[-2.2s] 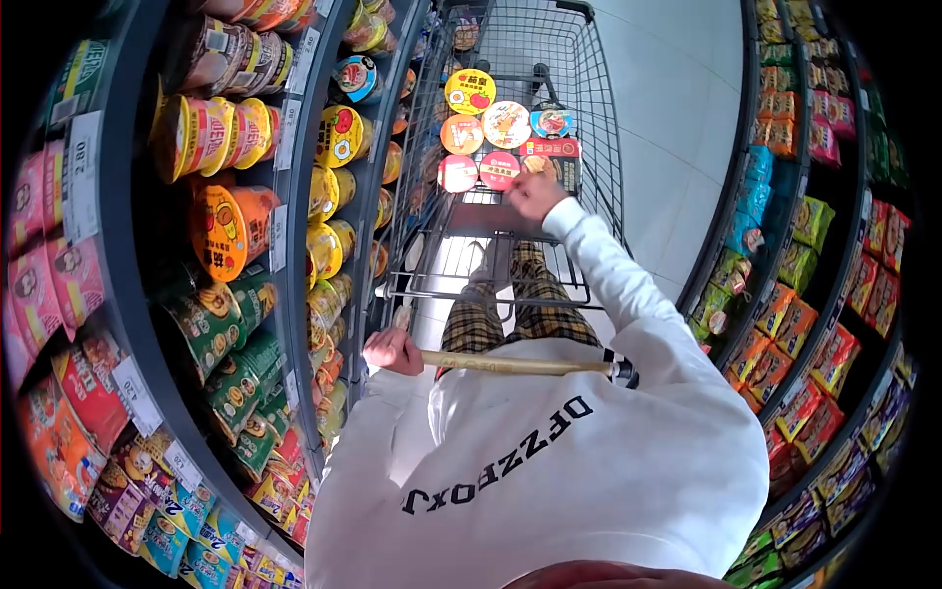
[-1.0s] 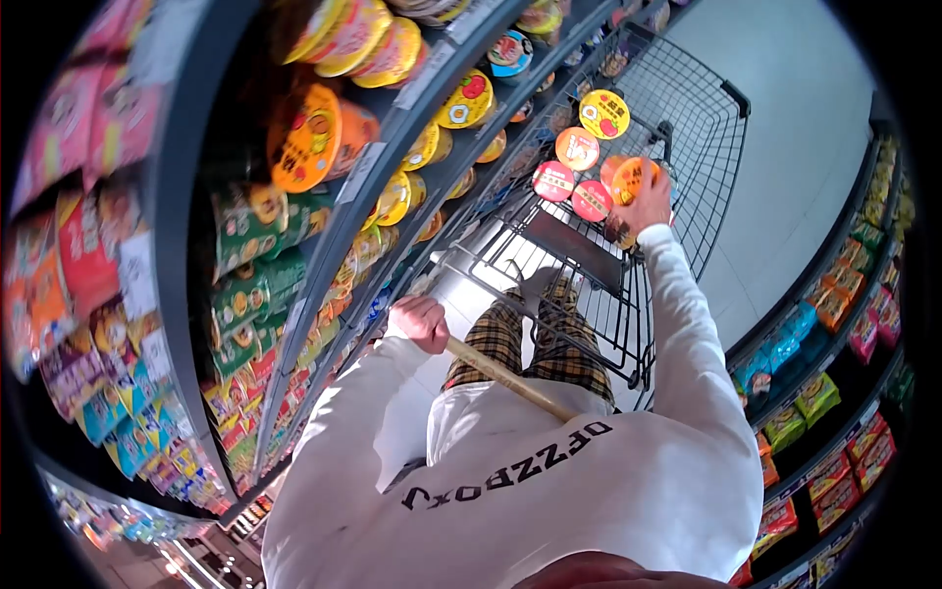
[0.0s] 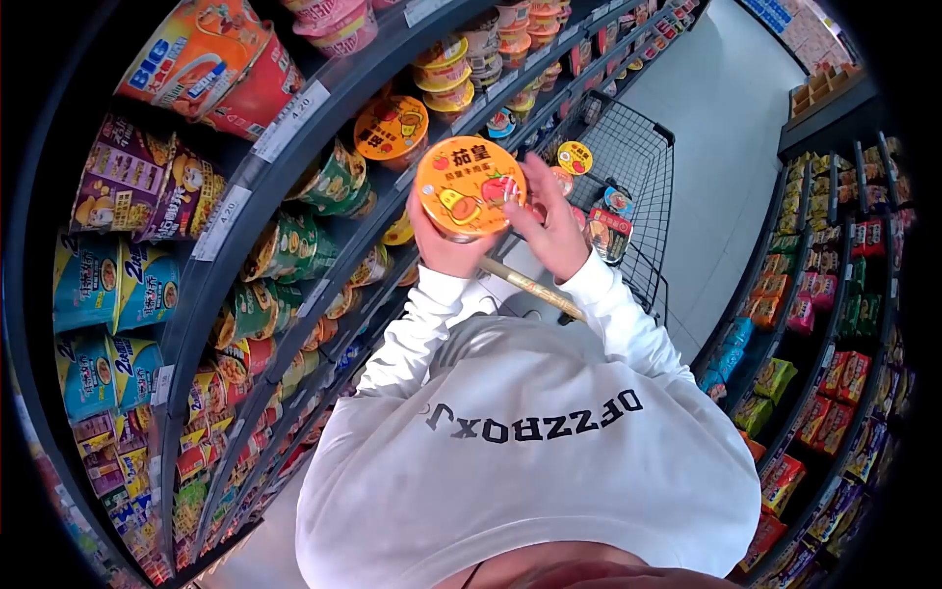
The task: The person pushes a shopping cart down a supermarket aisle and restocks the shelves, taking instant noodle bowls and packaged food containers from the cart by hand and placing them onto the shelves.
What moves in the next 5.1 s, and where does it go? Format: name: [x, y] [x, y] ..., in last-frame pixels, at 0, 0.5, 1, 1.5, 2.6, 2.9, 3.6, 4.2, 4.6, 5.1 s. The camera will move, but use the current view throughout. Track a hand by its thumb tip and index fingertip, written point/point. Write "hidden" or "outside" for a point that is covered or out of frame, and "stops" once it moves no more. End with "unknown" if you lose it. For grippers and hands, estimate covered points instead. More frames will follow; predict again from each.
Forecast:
wire shopping cart: [606, 206] [606, 206] [606, 206] [616, 179] [614, 180] [610, 183] [630, 183] [621, 189] stops
orange noodle bowl with tomato lid: [469, 188] [394, 101] [382, 108] stops
yellow noodle bowl with tomato lid: [574, 158] [574, 158] [574, 158] [574, 158] [579, 155] [585, 151] [610, 172] [506, 197] [484, 160] [470, 150]
left hand: [504, 224]/[431, 178] [406, 126]/[357, 106] [451, 228]/[446, 189] [527, 238]/[537, 221] [577, 292]/[577, 285] [577, 298]/[579, 286] [575, 266]/[567, 232] [490, 196]/[484, 205] [472, 162]/[473, 174] [457, 161]/[440, 163]
right hand: [494, 216]/[525, 156] [409, 123]/[432, 71] [511, 200]/[526, 164] [585, 245]/[602, 245] [569, 164]/[588, 146] [578, 162]/[592, 139] [614, 205]/[628, 151] [542, 208]/[542, 185] [496, 168]/[517, 144] [487, 149]/[483, 132]

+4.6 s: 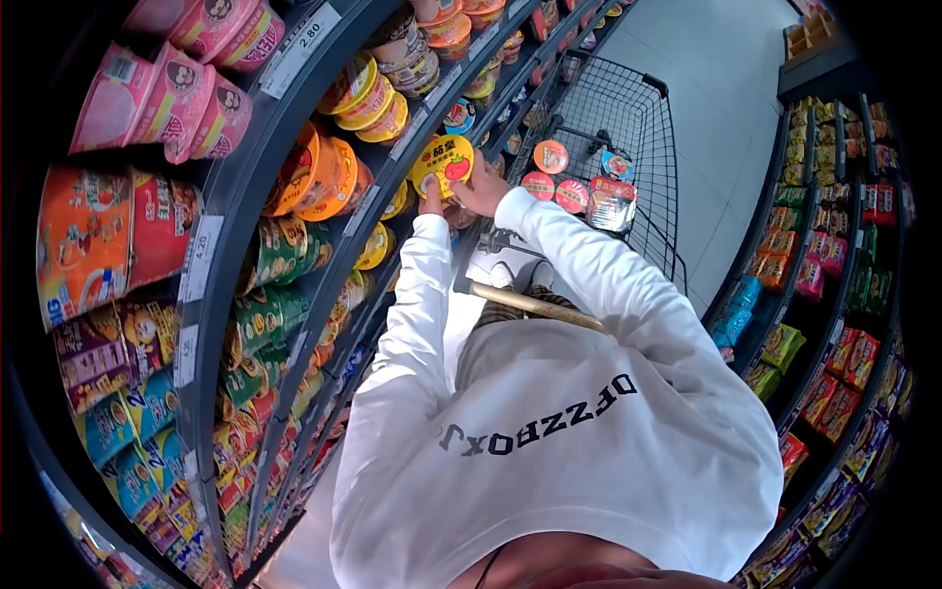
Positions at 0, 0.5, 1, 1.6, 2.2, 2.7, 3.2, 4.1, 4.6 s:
wire shopping cart: [596, 177] [596, 177] [596, 177] [606, 177] [595, 174] [596, 163] [610, 158] stops
yellow noodle bowl with tomato lid: [443, 168] [428, 154] stops
small blue noodle cup: [615, 165] [615, 165] [615, 165] [618, 162] [610, 161] [585, 155] [537, 156] [464, 106] [457, 115]
left hand: [429, 174]/[435, 181] [415, 171]/[400, 171] [426, 188]/[421, 186] [519, 294]/[521, 296] [533, 297]/[531, 294] [524, 273]/[524, 271] [528, 192]/[509, 149] [468, 112]/[455, 104] [464, 143]/[460, 138]
right hand: [452, 184]/[474, 147] [441, 160]/[435, 138] [576, 197]/[568, 189] [609, 186]/[628, 174] [604, 172]/[621, 147] [583, 172]/[610, 138] [536, 182]/[571, 127] [461, 113]/[471, 84] [505, 139]/[492, 123]

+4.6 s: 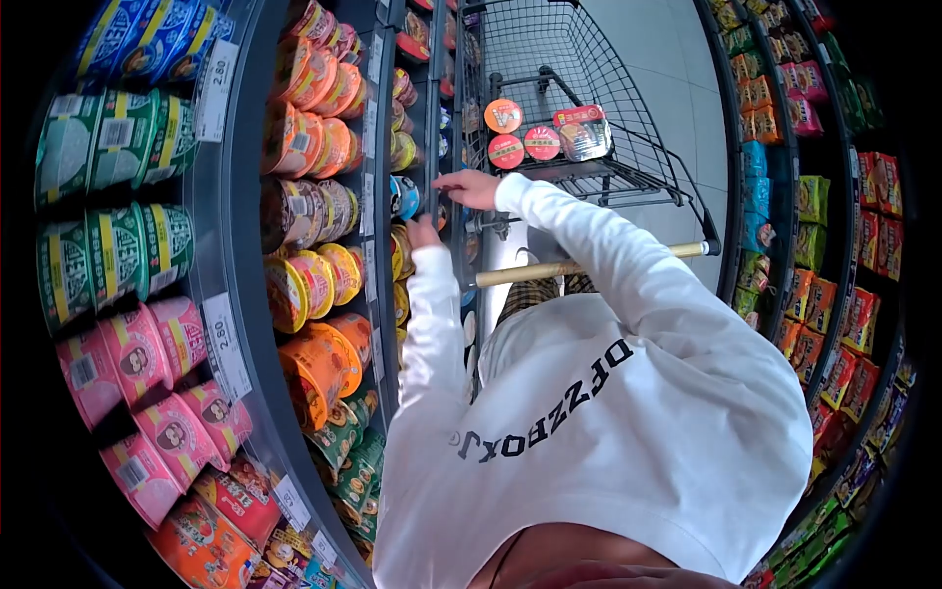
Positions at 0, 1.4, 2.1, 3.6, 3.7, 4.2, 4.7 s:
wire shopping cart: [567, 133] [552, 92] [557, 65] [577, 43] [573, 39] [561, 2] outside
light orange noodle tub: [503, 116] [506, 100] [575, 62] [602, 78] [599, 72] [580, 31] [564, 3]
left hand: [423, 218]/[416, 213] [578, 240]/[577, 238] [565, 187]/[563, 192] [548, 154]/[546, 157] [547, 148]/[545, 151] [532, 96]/[529, 100] [519, 54]/[515, 56]
right hand: [456, 196]/[434, 186] [508, 116]/[504, 81] [576, 81]/[591, 30] [599, 110]/[626, 59] [595, 105]/[622, 54] [572, 60]/[592, 13] [558, 18]/outside

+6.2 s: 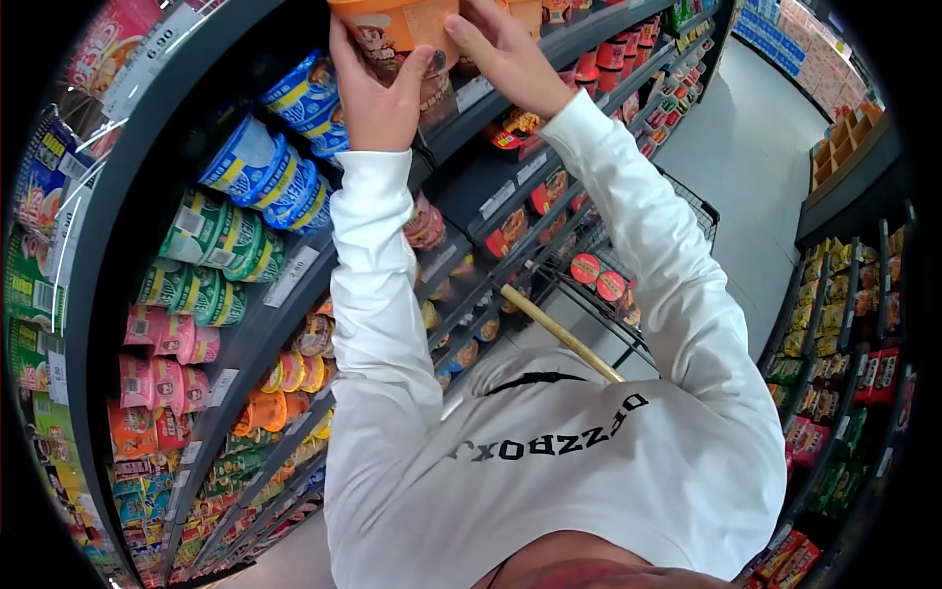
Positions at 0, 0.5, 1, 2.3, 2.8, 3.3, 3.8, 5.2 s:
wire shopping cart: [618, 272] [618, 272] [618, 272] [638, 269] [655, 260] [669, 236] [683, 206] [706, 174]
red rice cup with olive label: [611, 286] [611, 286] [611, 286] [616, 291] [666, 267] [713, 261] [721, 219] [750, 135]
left hand: [431, 49]/[357, 7] [404, 71]/[357, 34] [521, 280]/[515, 240] [558, 336]/[556, 339] [585, 321]/[579, 323] [617, 256]/[612, 258] [649, 195]/[645, 197] [693, 123]/[692, 125]
right hand: [447, 26]/outside [431, 36]/[429, 3] [602, 301]/[601, 292] [606, 304]/[614, 275] [659, 279]/[685, 258] [701, 270]/[737, 260] [711, 227]/[745, 221] [763, 131]/[765, 131]

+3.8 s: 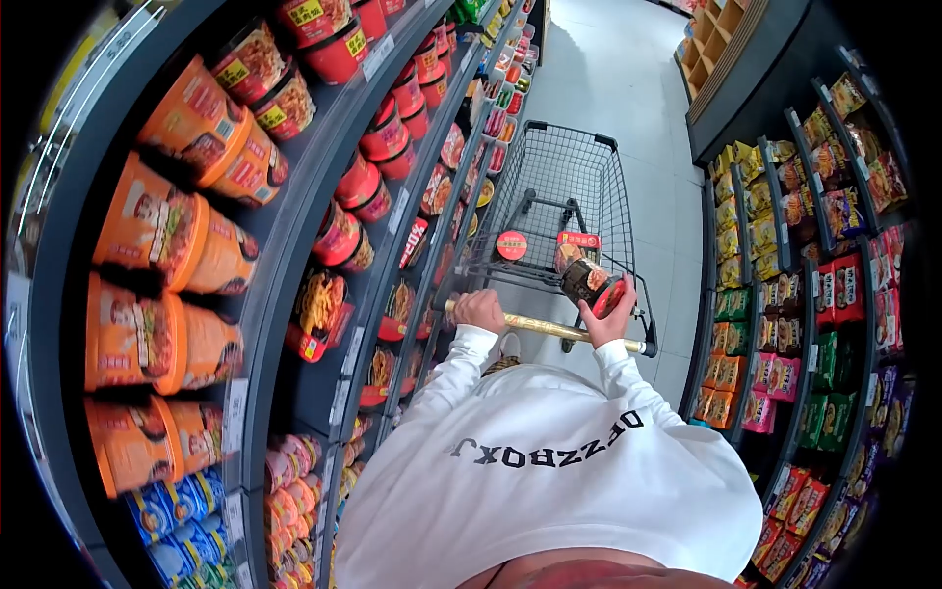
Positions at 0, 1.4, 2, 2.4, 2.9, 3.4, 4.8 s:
wire shopping cart: [552, 236] [570, 159] [571, 120] [571, 120] [571, 120] [571, 120] [568, 103]
red rice cup with olive label: [593, 287] [607, 125] [604, 73] [553, 40] [532, 34] [504, 22] outside
left hand: [495, 300]/[491, 306] [529, 143]/[528, 146] [580, 47]/[599, 59] [568, 23]/[538, 15] [541, 25]/[514, 17] [526, 24]/[497, 9] [555, 95]/[547, 99]
right hand: [583, 303]/[626, 274] [624, 117]/[625, 107] [638, 43]/[603, 28] [573, 26]/[570, 16] [541, 15]/[540, 14] [529, 9]/outside [597, 101]/[600, 111]

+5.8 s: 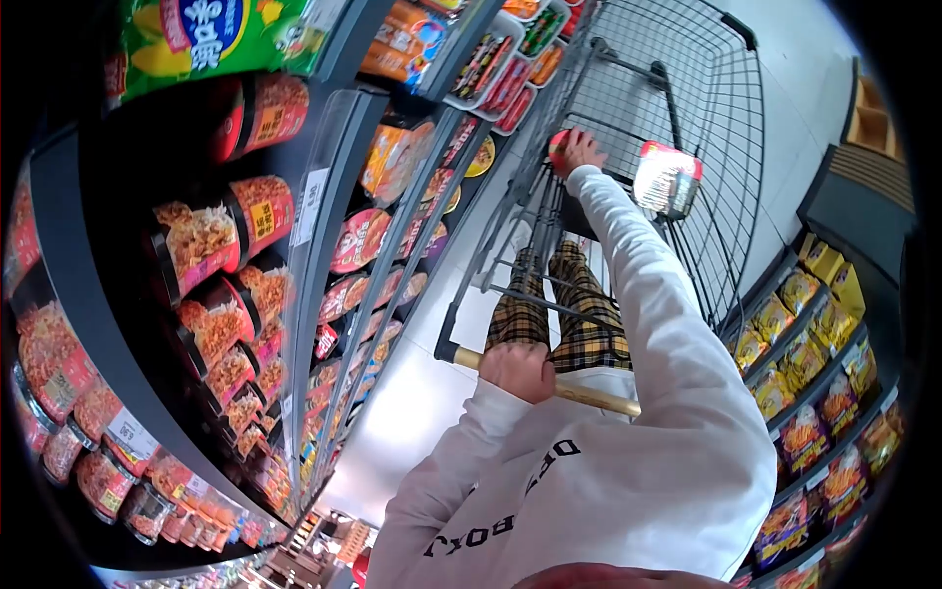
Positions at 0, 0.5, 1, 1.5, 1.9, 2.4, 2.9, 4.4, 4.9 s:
wire shopping cart: [626, 184] [626, 176] [578, 372] [578, 372] [578, 372] [578, 372] [578, 372] [649, 154] [650, 181]
red rice cup with yellow label: [567, 149] [583, 150] [496, 339] [349, 400] [343, 383] [206, 173] [229, 136] [183, 141] [183, 141]
left hand: [541, 359]/[533, 364] [515, 343]/[508, 347] [443, 438]/[329, 369] [257, 456]/[333, 398] [269, 406]/[326, 370] [244, 271]/[188, 218] [253, 188]/[193, 147] [525, 365]/[524, 369] [515, 362]/[511, 366]
right hand: [566, 155]/[576, 128] [586, 182]/[615, 123] [550, 467]/[568, 269] [370, 518]/[328, 435] [328, 497]/[299, 423] [204, 260]/[148, 164] [193, 164]/[157, 118] [664, 163]/[669, 149] [673, 177]/[675, 168]

